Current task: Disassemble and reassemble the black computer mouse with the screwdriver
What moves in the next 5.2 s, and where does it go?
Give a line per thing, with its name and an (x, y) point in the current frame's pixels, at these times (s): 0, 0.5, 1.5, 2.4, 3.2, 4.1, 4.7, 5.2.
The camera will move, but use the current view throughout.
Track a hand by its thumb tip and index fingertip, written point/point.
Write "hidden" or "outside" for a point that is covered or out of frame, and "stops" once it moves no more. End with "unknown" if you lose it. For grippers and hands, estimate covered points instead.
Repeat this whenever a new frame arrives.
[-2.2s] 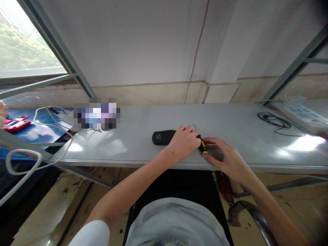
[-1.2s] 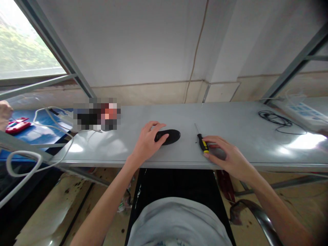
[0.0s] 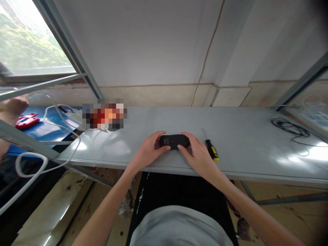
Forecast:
black mouse base: (174, 141) (174, 142) (174, 148) stops
left hand: (168, 146)/(166, 133) (167, 148)/(168, 137) (174, 154)/(172, 140) (172, 153)/(171, 138) stops
right hand: (180, 146)/(180, 135) (182, 147)/(180, 136) (186, 150)/(178, 141) (182, 149)/(178, 141) stops

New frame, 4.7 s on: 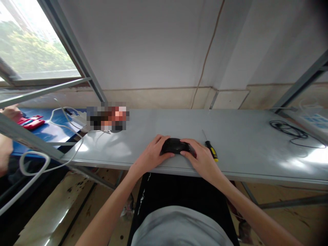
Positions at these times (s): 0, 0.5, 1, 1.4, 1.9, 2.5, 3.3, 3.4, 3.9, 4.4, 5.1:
black mouse top shell: (175, 144) (175, 144) (175, 145) (175, 145) (175, 145) (175, 145) (175, 146) (175, 145) (175, 146) (175, 146) (185, 140)
left hand: (173, 153)/(173, 139) (173, 153)/(173, 138) (173, 154)/(171, 139) (174, 153)/(172, 140) (174, 154)/(172, 140) (174, 154)/(173, 139) (174, 154)/(173, 140) (175, 154)/(174, 140) (174, 153)/(173, 140) (173, 153)/(174, 140) (182, 145)/(183, 132)
right hand: (183, 149)/(180, 142) (182, 150)/(180, 143) (183, 151)/(180, 143) (182, 151)/(180, 144) (182, 152)/(180, 143) (182, 152)/(180, 144) (182, 151)/(180, 144) (182, 151)/(180, 144) (182, 152)/(180, 144) (182, 152)/(180, 144) (189, 148)/(184, 135)

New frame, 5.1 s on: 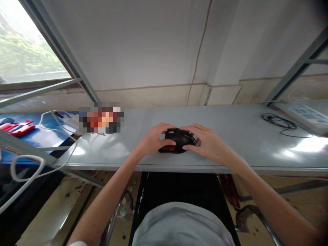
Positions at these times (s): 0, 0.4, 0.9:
black mouse top shell: (180, 137) (190, 128) (188, 127)
left hand: (177, 142)/(178, 130) (184, 131)/(187, 119) (181, 130)/(186, 124)
right hand: (184, 144)/(179, 132) (190, 135)/(189, 125) (185, 135)/(189, 126)

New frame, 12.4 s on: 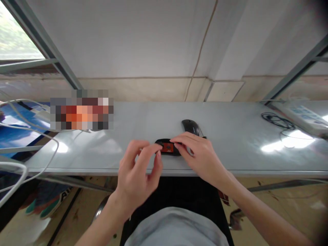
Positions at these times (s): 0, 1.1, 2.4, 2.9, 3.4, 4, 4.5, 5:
orange and green mouse circuit board: (168, 147) (167, 144) (167, 140) stops
left hand: (161, 150)/(161, 142) (160, 145)/(164, 142) (159, 145)/(162, 135) (161, 145)/(162, 134) (158, 143)/(162, 132) stops
right hand: (178, 142)/(172, 142) (170, 145)/(169, 144) (175, 142)/(169, 136) (177, 140)/(170, 138) (178, 140)/(174, 136) (176, 141)/(173, 137) stops

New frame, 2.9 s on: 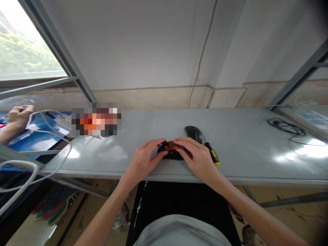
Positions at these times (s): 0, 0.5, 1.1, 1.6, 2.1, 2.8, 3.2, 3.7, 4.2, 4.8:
right hand: (179, 146)/(172, 144) (181, 146)/(176, 142) (179, 147)/(176, 143) (178, 147)/(175, 144) (178, 147)/(176, 145) (177, 151)/(173, 154) (176, 151)/(171, 151) stops

